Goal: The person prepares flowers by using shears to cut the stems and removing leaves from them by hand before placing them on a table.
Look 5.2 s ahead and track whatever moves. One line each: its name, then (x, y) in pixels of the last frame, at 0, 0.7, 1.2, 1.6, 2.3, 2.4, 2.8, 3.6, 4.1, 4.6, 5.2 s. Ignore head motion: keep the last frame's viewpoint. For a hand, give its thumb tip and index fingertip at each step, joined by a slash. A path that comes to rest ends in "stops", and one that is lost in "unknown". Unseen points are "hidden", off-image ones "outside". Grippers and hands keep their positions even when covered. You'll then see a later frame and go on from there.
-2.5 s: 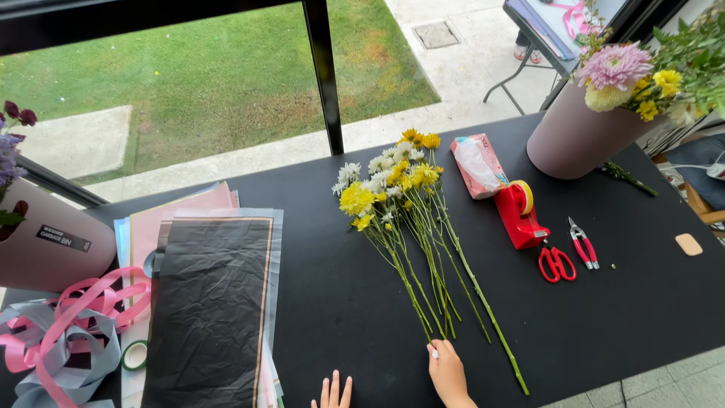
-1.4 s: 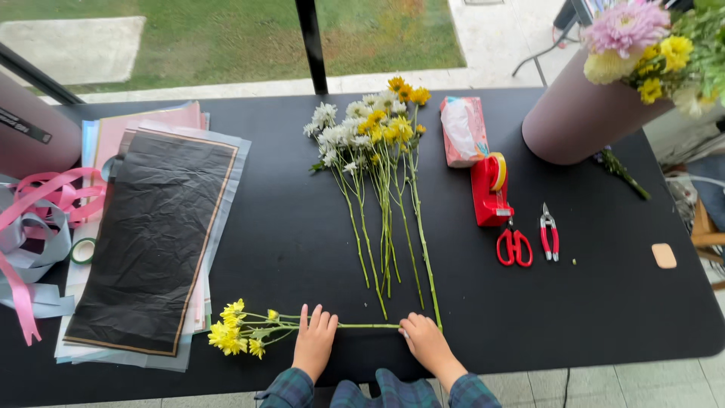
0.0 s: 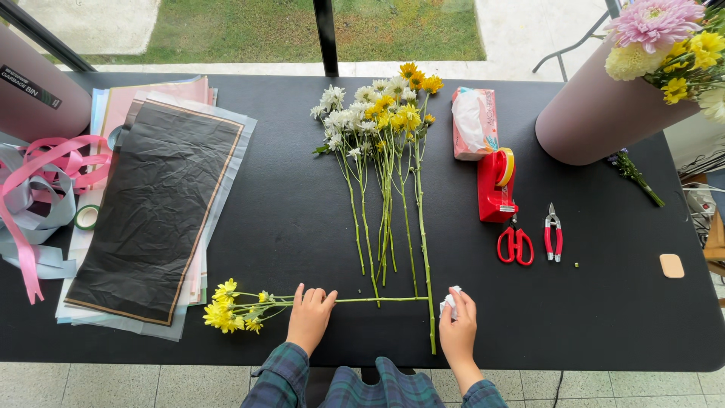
yellow chrysanthemum stem: (304, 301) (329, 324) (327, 325) (330, 325) (314, 304) (313, 302) (314, 296) (311, 295) (319, 302) (317, 314) (311, 315)
crumpled white tissue: (451, 301) (390, 312) (400, 321) (408, 318) (417, 293) (423, 286) (434, 281) (458, 268) (399, 295) (383, 302) (397, 301)
left hand: (330, 305)/(335, 294) (368, 319)/(374, 312) (378, 322)/(374, 321) (381, 322)/(377, 320) (363, 300)/(358, 300) (362, 297)/(358, 296) (363, 292)/(360, 291) (355, 291)/(353, 289) (366, 296)/(360, 298) (370, 304)/(363, 312) (366, 305)/(360, 312)
right hand: (450, 306)/(449, 291) (399, 320)/(389, 305) (410, 322)/(395, 309) (420, 317)/(406, 311) (430, 291)/(416, 285) (435, 287)/(423, 277) (445, 282)/(434, 277) (468, 278)/(460, 258) (413, 299)/(402, 286) (396, 298)/(386, 296) (411, 300)/(397, 290)

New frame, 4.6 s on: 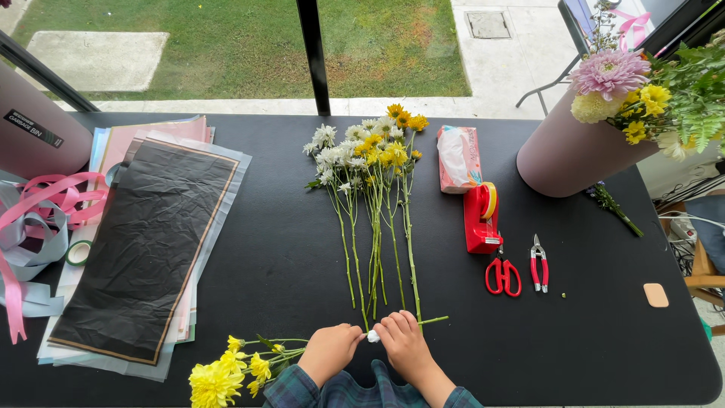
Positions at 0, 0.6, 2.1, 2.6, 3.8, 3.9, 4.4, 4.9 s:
yellow chrysanthemum stem: (308, 349) (302, 350) (296, 348) (309, 340) (308, 338) (309, 337) (362, 326) (388, 334)
crumpled white tissue: (374, 335) (388, 334) (481, 311) (468, 304) stops
red-handled pruning shears: (538, 263) (538, 263) (538, 263) (538, 263) (533, 293) (532, 301) (473, 307) (435, 326)
left hand: (361, 337)/(354, 346) (357, 339)/(351, 346) (353, 337)/(349, 344) (362, 339)/(361, 337) (350, 339)/(350, 330) (352, 338)/(354, 331) (410, 316)/(387, 325) (437, 316)/(411, 320)
right hand: (387, 331)/(377, 329) (402, 333)/(388, 322) (486, 316)/(482, 303) (491, 321)/(506, 303) (527, 322)/(530, 316) (524, 332)/(527, 327) (462, 345)/(463, 339) (419, 358)/(422, 334)

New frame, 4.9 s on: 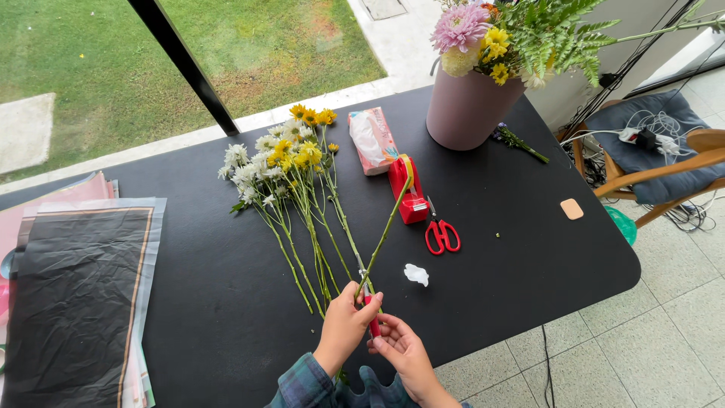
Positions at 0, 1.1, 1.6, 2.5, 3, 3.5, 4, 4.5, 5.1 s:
yellow chrysanthemum stem: (338, 329) (333, 336) (321, 349) (293, 380) (294, 383) (286, 398) (300, 387) (357, 346) (464, 326)
red-handled pruning shears: (369, 306) (372, 312) (391, 313) (443, 303) (442, 302) (430, 302) (416, 319) (467, 282) (542, 255)
left hand: (379, 295)/(356, 307) (383, 316)/(362, 321) (359, 332)/(350, 341) (332, 363)/(325, 369) (328, 370)/(327, 369) (319, 381)/(321, 375) (314, 378)/(324, 368) (369, 337)/(377, 339) (473, 316)/(478, 322)
right hand: (375, 340)/(375, 316) (365, 349)/(380, 295) (378, 334)/(380, 301) (418, 322)/(425, 289) (416, 317)/(420, 291) (418, 314)/(419, 290) (416, 326)/(408, 312) (459, 289)/(448, 276) (523, 269)/(507, 257)

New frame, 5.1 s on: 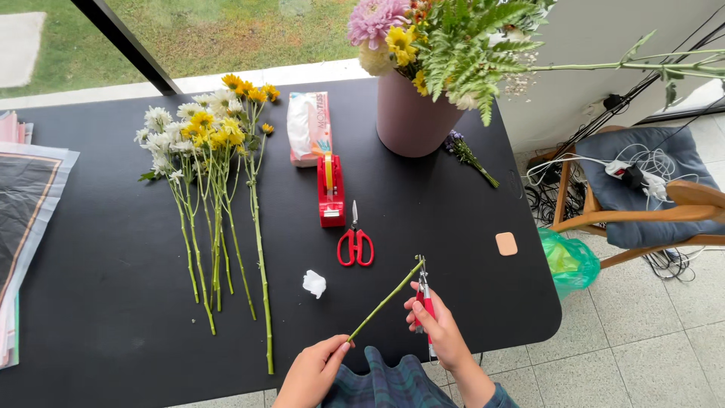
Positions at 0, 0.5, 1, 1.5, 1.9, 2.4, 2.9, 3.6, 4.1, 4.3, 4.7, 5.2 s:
yellow chrysanthemum stem: (334, 354) (351, 347) (355, 343) (356, 340) (352, 339) (343, 338) (299, 340) (260, 357) (260, 347) (258, 347) (264, 339) (292, 323)
red-handled pruning shears: (424, 299) (429, 294) (427, 290) (426, 287) (421, 287) (419, 289) (422, 294) (443, 280) (471, 294) (473, 297) (479, 291) (464, 316)
left hand: (345, 346)/(353, 351) (363, 338)/(369, 346) (368, 332)/(373, 339) (368, 329)/(374, 334) (366, 328)/(370, 337) (355, 326)/(360, 331) (326, 325)/(328, 315) (313, 343)/(327, 332) (352, 329)/(363, 331) (353, 329)/(366, 332) (352, 325)/(368, 323) (339, 320)/(368, 306)
right hand: (416, 305)/(411, 286) (421, 296)/(415, 280) (416, 290)/(412, 285) (415, 286)/(412, 288) (409, 284)/(407, 291) (407, 286)/(405, 290) (414, 301)/(420, 298) (441, 292)/(424, 281) (457, 322)/(449, 301) (458, 327)/(450, 305) (460, 317)/(454, 295) (463, 337)/(470, 293)

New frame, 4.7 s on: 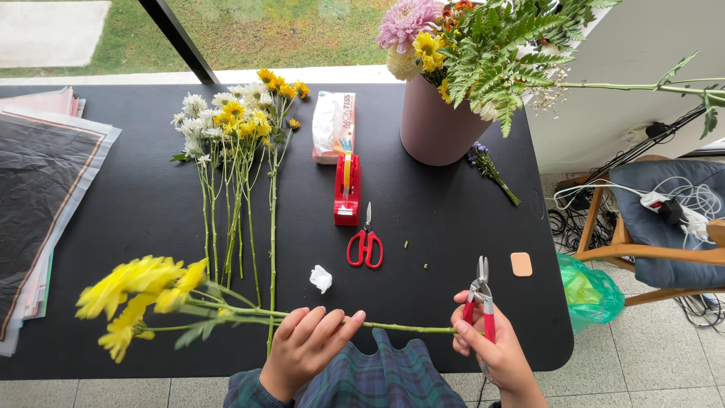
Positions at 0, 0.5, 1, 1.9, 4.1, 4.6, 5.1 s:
yellow chrysanthemum stem: (261, 316) (289, 305) (285, 302) (310, 302) (150, 207) (155, 250) (160, 304)
red-handled pruning shears: (480, 300) (461, 324) (454, 327) (410, 334) (315, 301) (249, 249) (239, 241)
left hand: (346, 315)/(361, 314) (335, 309)/(365, 299) (339, 310)/(361, 298) (362, 324)/(369, 319) (159, 233)/(171, 227) unknown
right hand: (457, 324)/(454, 301) (457, 345)/(470, 301) (457, 349)/(461, 315) (410, 351)/(407, 324) (294, 309)/(315, 296) (222, 263)/(248, 241) (201, 263)/(236, 227)

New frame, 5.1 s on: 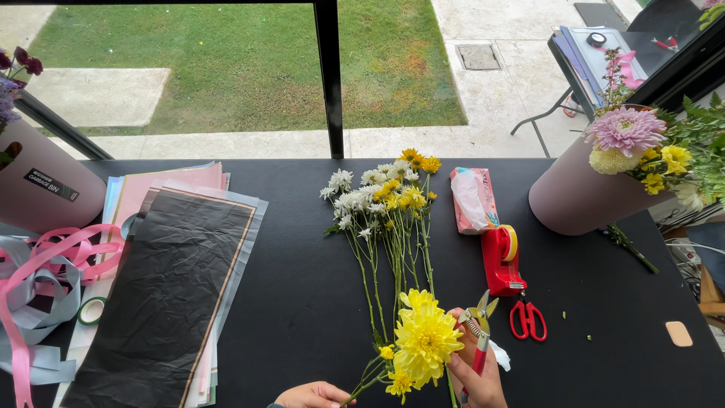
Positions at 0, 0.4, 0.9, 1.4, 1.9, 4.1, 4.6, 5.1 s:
yellow chrysanthemum stem: (356, 391) (358, 387) (295, 297) (298, 267) stops
red-handled pruning shears: (477, 330) (471, 336) (497, 345) (507, 375) (459, 348) hidden hidden (636, 384)
long golden daisy stem: (429, 272) (429, 272) (429, 272) (429, 272) (429, 272) hidden hidden (391, 339)
left hand: (341, 405)/(360, 399) (340, 407)/(354, 400) (294, 327)/(297, 315) (299, 288)/(296, 279) (310, 328)/(290, 312) unknown
right hand: (449, 354)/(455, 312) (442, 362)/(451, 315) (470, 350)/(486, 328) (478, 381)/(499, 358) (452, 356)/(461, 345) unknown

